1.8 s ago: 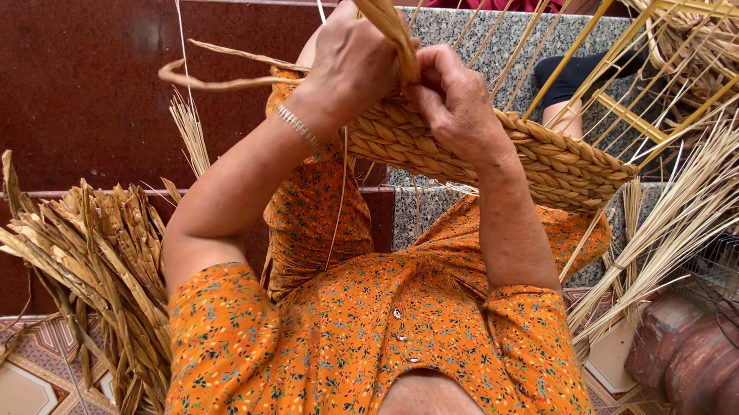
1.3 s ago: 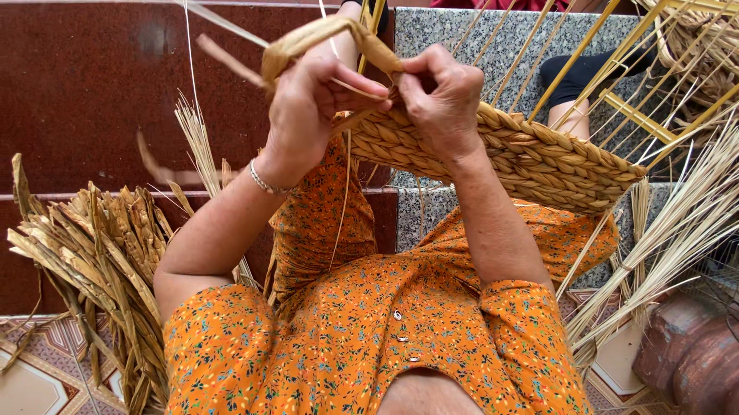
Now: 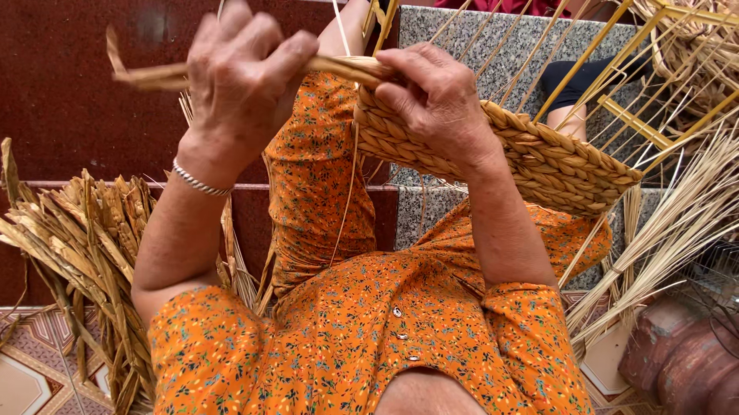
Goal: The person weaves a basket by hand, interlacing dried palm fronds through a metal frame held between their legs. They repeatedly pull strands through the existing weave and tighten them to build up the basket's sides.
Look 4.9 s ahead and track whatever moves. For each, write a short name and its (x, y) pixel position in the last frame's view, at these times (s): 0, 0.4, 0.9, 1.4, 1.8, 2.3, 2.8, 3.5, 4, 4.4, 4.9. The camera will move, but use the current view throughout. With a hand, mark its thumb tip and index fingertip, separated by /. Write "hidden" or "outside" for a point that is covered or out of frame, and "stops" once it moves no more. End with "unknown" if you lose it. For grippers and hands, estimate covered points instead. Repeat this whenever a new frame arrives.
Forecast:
woven basket on yellow metal frame: (497, 144) (494, 145) (496, 151) (473, 135) (447, 158) (363, 117) (356, 88) (365, 50) (417, 81) (414, 112) (414, 112)
thin pale reed: hidden hidden hidden hidden hidden hidden hidden hidden hidden (630, 234) (545, 174)
small bunch of thin pale reeds: hidden hidden hidden hidden hidden (636, 256) (607, 272) (602, 292) (668, 286) (651, 214) (636, 246)
dried palm frond strand: (323, 66) (263, 58) (274, 101) (293, 102) (358, 126) (280, 123) (301, 106) (308, 81) (379, 117) (478, 167) (478, 167)
dried palm frond strand: (162, 76) (398, 28) (395, 18) (395, 33) (368, 82) (268, 90) (279, 73) (289, 38) (492, 137) (542, 153) (542, 153)
left hand: (315, 52)/(310, 39) (374, 46)/(381, 28) (379, 50)/(376, 25) (343, 26)/(347, 30) (320, 66)/(320, 60) (210, 64)/(224, 70) (222, 55)/(236, 59) (229, 7)/(245, 7) (426, 114)/(428, 109) (620, 236)/(626, 217) (500, 31)/(503, 45)
right hand: (382, 79)/(384, 60) (402, 63)/(415, 43) (358, 76)/(382, 78) (571, 125)/(564, 125) (655, 252)/(648, 252) (616, 268)/(618, 268) (594, 275)/(591, 277) (578, 303)/(579, 310) (630, 312)/(622, 313) (607, 275)/(601, 277) (621, 278)/(614, 277)

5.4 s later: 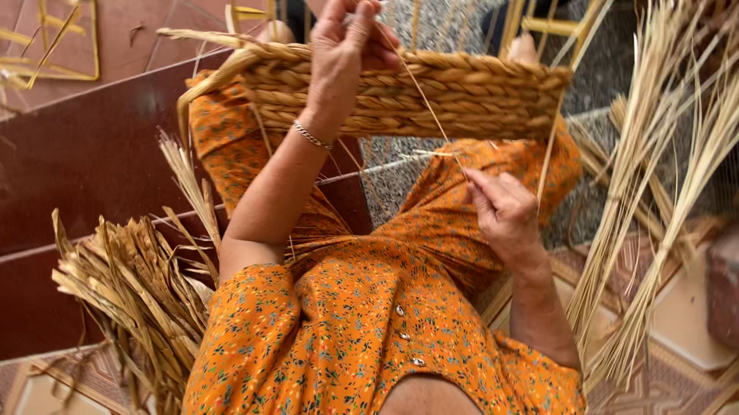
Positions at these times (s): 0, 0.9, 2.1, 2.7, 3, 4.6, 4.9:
woven basket on yellow metal frame: (404, 92) (488, 85) (480, 61) (480, 63) (495, 61) (495, 65) (497, 67)
thin pale reed: (427, 104) (260, 86) (367, 103) (371, 111) (365, 113) (366, 128) (364, 127)
dried palm frond strand: (202, 92) (225, 46) (238, 44) (255, 56) (250, 37) outside outside
dried palm frond strand: (202, 37) outside hidden outside hidden outside outside
left hand: (363, 7)/(380, 5) (289, 101)/(293, 88) (342, 55)/(363, 9) (349, 51)/(359, 28) (357, 36)/(354, 32) outside outside
right hand: (468, 189)/(469, 170) (300, 24)/outside outside outside outside outside outside

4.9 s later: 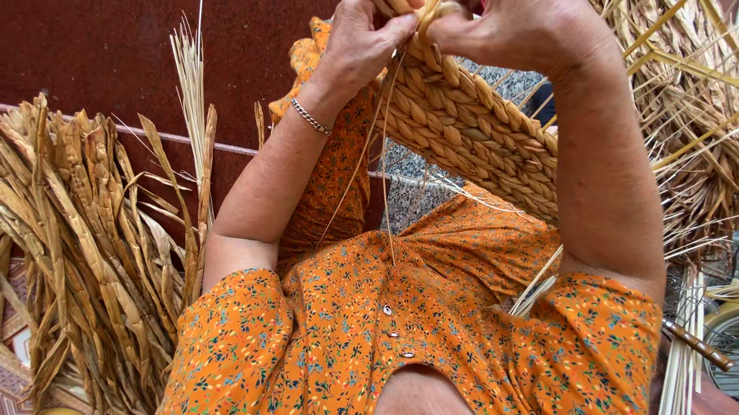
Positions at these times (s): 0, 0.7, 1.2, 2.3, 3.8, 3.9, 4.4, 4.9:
woven basket on yellow metal frame: (491, 133) (494, 135) (514, 149) (527, 155) (518, 156) (519, 153) (523, 160) (529, 161)
thin pale reed: (383, 161) (385, 171) (400, 179) (412, 183) (405, 192) (412, 195) stops
dried palm frond strand: (433, 17) (480, 3) (478, 2) (530, 14) hidden hidden (569, 99) (542, 164)
dried palm frond strand: (393, 7) (279, 38) (310, 66) (506, 256) (552, 256) (589, 207) (523, 161) (502, 164)
left hand: (417, 13)/(416, 13) (434, 29)/(420, 25) (441, 24)/(440, 17) (448, 36)/(449, 15) (471, 36)/(467, 43) (481, 46)/(476, 53) (506, 59)/(480, 58) (449, 48)/(462, 42)
right hand: (444, 27)/(461, 24) (568, 57)/(592, 39) (455, 23)/(457, 25) (476, 70)/(480, 42) (476, 194)/(487, 174) (522, 153)/(517, 153) (571, 113)/(570, 107) (490, 79)/(524, 75)

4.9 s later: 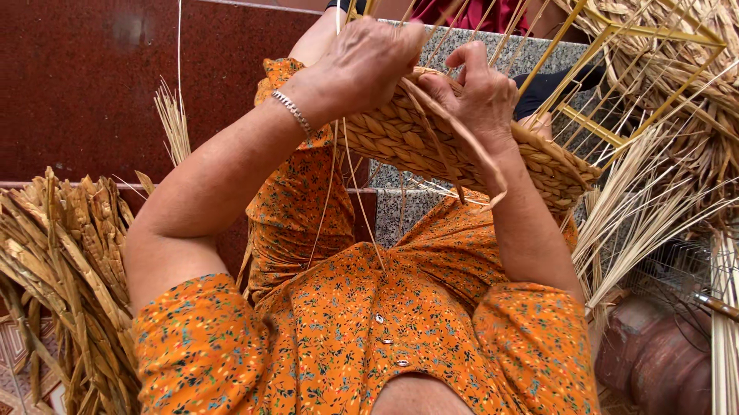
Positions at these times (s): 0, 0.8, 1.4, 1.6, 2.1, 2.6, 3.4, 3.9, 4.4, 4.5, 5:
woven basket on yellow metal frame: (468, 138) (462, 140) (459, 139) (466, 135) (451, 135) (429, 119) (447, 127) (447, 127) (464, 128) (464, 129) (514, 133)
thin pale reed: (357, 190) (354, 195) (354, 194) (355, 194) (344, 188) (344, 176) stops
dried palm frond strand: (462, 133) (452, 98) (468, 162) (469, 157) (451, 152) (441, 140) (441, 140) (441, 140) (461, 149) (465, 147) (469, 95)
dried palm frond strand: (436, 144) (445, 100) (476, 95) (449, 79) (489, 123) (491, 123) (498, 132) (498, 132) (498, 132) (498, 132) hidden
long dried palm frond: hidden hidden hidden hidden hidden hidden (235, 176) (333, 194) (600, 198) (598, 203) (225, 172)
left hand: (380, 57)/(390, 49) (406, 77)/(430, 66) (433, 60)/(425, 57) (416, 79)/(412, 68) (414, 60)/(395, 59) (136, 244)/(98, 235) (223, 190)/(227, 185) (297, 180)/(299, 179) (380, 76)/(381, 59) (408, 50)/(405, 28) (416, 71)/(406, 66)
right hand: (422, 75)/(453, 65) (459, 104)/(460, 84) (463, 100)/(469, 89) (451, 78)/(473, 81) (475, 117)/(483, 122) (504, 123)/(510, 129) (412, 168)/(414, 163) (421, 129)/(403, 128) (634, 103)/(631, 95) (574, 101)/(571, 92) (440, 70)/(449, 82)

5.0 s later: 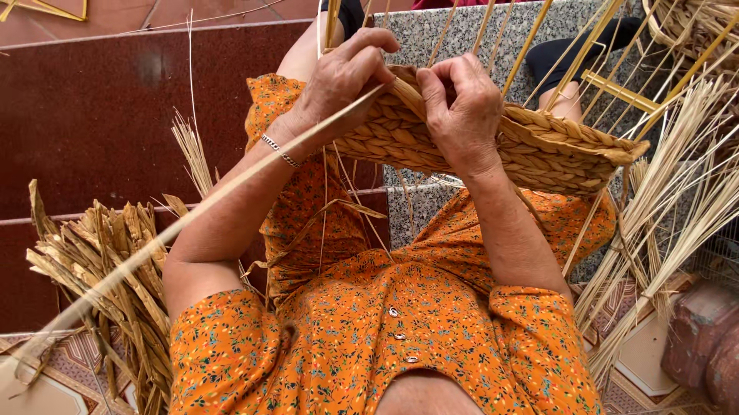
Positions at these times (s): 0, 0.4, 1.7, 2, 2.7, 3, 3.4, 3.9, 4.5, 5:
woven basket on yellow metal frame: (479, 133) (474, 137) (462, 134) (458, 134) (461, 131) (454, 131) (459, 133) (457, 130) (462, 124) (468, 135)
dried palm frond strand: (416, 101) hidden (484, 144) (457, 134) (463, 102) (488, 128) (465, 134) (452, 136) (452, 125) (462, 128)
long dried palm frond: (219, 196) (405, 153) (581, 104) (556, 150) (563, 145) (475, 82) (496, 118) (495, 147) (516, 153) (487, 121)
left hand: (393, 75)/(380, 72) (403, 64)/(393, 59) (420, 87)/(414, 73) (421, 57)/(425, 36) (433, 78)/(454, 68) (452, 113)/(432, 90) (434, 89)/(437, 80) (423, 56)/(435, 43) (427, 59)/(440, 42) (423, 43)/(452, 10)
right hand: (419, 70)/(432, 79) (405, 82)/(417, 84) (460, 84)/(480, 80) (456, 100)/(474, 107) (480, 125)/(495, 118) (481, 77)/(506, 75) (475, 87)/(493, 77) (482, 125)/(496, 130) (626, 228)/(631, 226) (500, 145)/(510, 126)

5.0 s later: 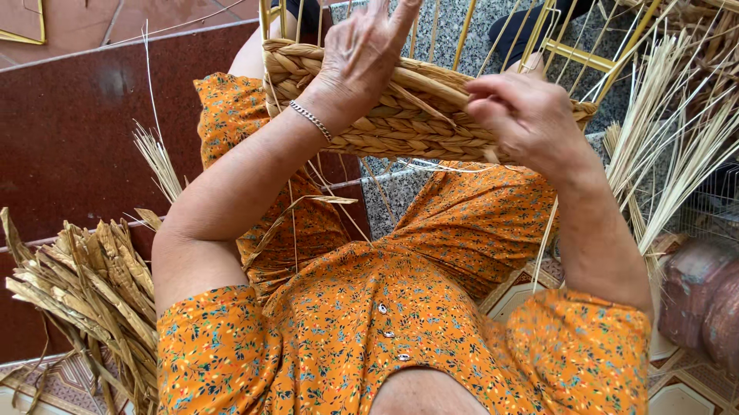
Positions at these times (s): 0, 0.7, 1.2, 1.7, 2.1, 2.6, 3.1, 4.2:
long dried palm frond: (450, 95) (422, 63) (501, 99) (460, 100) (469, 109) (568, 64) (497, 114) (521, 108)
left hand: (377, 23)/outside (400, 86)/(401, 65) (416, 65)/(411, 52) (417, 40)/(402, 30) (409, 45)/(405, 38) (417, 92)/(419, 72) (438, 64)/(427, 53) (425, 36)/outside
right hand: (464, 117)/(472, 96) (445, 58)/(452, 52) (439, 66)/(446, 58) (431, 79)/(448, 84) (444, 109)/(467, 95) (469, 50)/(476, 55) (461, 73)/(467, 66) (589, 166)/(630, 110)

